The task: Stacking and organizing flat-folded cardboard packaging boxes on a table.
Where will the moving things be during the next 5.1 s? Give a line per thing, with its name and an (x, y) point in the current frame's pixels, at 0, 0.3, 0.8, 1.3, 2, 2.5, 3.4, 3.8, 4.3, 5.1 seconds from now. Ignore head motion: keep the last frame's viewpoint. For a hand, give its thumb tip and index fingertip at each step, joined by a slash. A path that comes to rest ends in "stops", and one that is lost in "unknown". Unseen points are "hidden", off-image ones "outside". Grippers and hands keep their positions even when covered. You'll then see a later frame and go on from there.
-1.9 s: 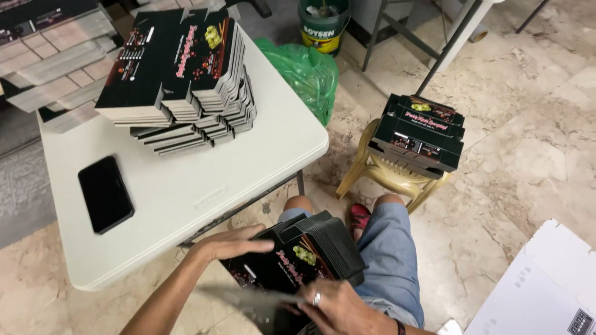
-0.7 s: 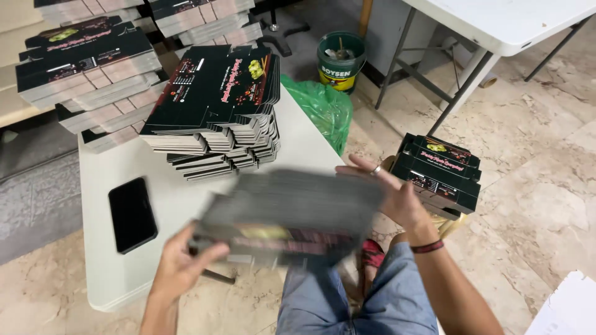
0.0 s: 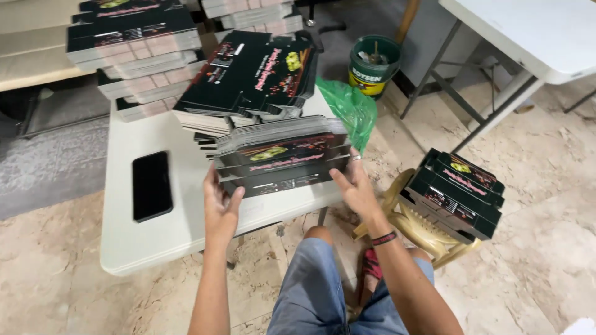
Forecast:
bundle of flat black printed boxes: (284, 158) (294, 159) (451, 214) (467, 181) (462, 182) (474, 187) stops
bundle of flat black printed boxes: (248, 82) (248, 82) (248, 82) (248, 82) (248, 82) (248, 82) (258, 75) (255, 73) (266, 66) (306, 147)
left hand: (245, 189)/(216, 165) (254, 195)/(239, 185) (398, 213)/(389, 195) (426, 181)/(412, 166) (408, 186)/(403, 181) (441, 225)/(451, 200) (249, 74)/(205, 60) (247, 73)/(206, 65) (248, 73)/(216, 60) (232, 178)/(178, 160)
right hand: (337, 169)/(343, 147) (351, 182)/(357, 158) (483, 258)/(490, 250) (496, 212)/(503, 217) (475, 234)/(480, 235) (440, 264)/(445, 257) (403, 270)/(420, 252) (401, 270)/(418, 251) (392, 249)/(406, 231) (336, 171)/(348, 154)

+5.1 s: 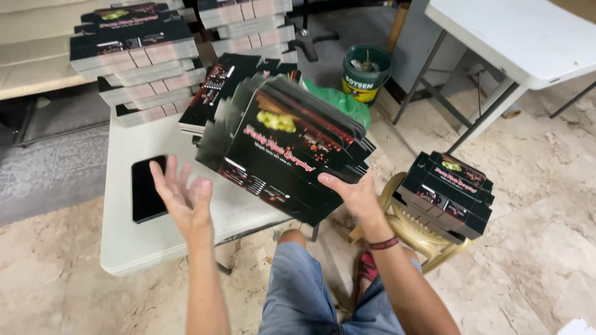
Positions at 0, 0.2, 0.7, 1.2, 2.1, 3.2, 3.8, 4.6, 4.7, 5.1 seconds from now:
bundle of flat black printed boxes: (287, 149) (271, 159) (278, 163) (276, 155) (280, 180) (289, 165) (275, 154) (281, 167) (284, 172) (296, 193)
left hand: (213, 179)/(160, 162) (237, 177)/(188, 140) (248, 183)/(217, 158) (252, 180)/(231, 162) (245, 203)/(226, 169) (248, 168)/(233, 119) (243, 160)/(233, 133) (258, 166)/(249, 145) (263, 171)/(254, 151) (207, 226)/(203, 187)
right hand: (314, 171)/(327, 155) (315, 164)/(315, 139) (311, 166)/(332, 133) (347, 122)/(347, 121) (277, 179)/(294, 162) (286, 165)/(307, 149) (283, 132)/(293, 115) (277, 160)/(286, 132) (276, 167)/(284, 140) (315, 186)/(351, 183)

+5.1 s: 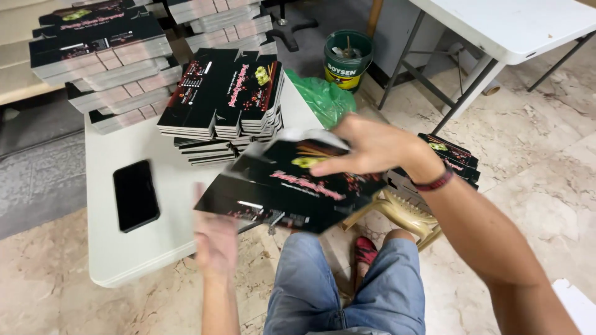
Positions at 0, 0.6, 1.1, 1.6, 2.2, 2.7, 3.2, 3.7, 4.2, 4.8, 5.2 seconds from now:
bundle of flat black printed boxes: (291, 184) (324, 256) (324, 281) (328, 301) (322, 295) (324, 294) (318, 304) (321, 300) (320, 302) (320, 295) (319, 296)
left hand: (204, 226)/(195, 187) (307, 251)/(290, 265) (299, 274)/(280, 259) (315, 234)/(297, 261) (303, 236)/(316, 239) (293, 248)/(288, 264) (275, 238)/(277, 264) (269, 240)/(272, 269) (267, 241)/(270, 269) stops
right hand: (309, 176)/(344, 169) (356, 235)/(365, 214) (330, 236)/(341, 242) (316, 267)/(339, 254) (309, 270)/(328, 254) (316, 273)/(330, 257) (358, 280)/(346, 260) (357, 308)/(348, 297) (357, 305)/(348, 295) (355, 305)/(342, 278) (353, 289)/(342, 266)

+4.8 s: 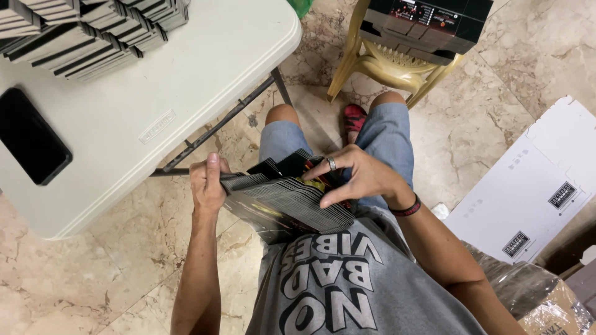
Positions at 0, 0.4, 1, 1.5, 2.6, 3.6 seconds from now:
bundle of flat black printed boxes: (287, 199) (287, 199) (286, 199) (286, 199) (284, 199) (274, 204)
right hand: (322, 206)/(305, 179) (320, 187)/(303, 165) (318, 200)/(302, 177) (316, 199)/(301, 180) (314, 181)/(300, 160) (307, 206)/(291, 176)

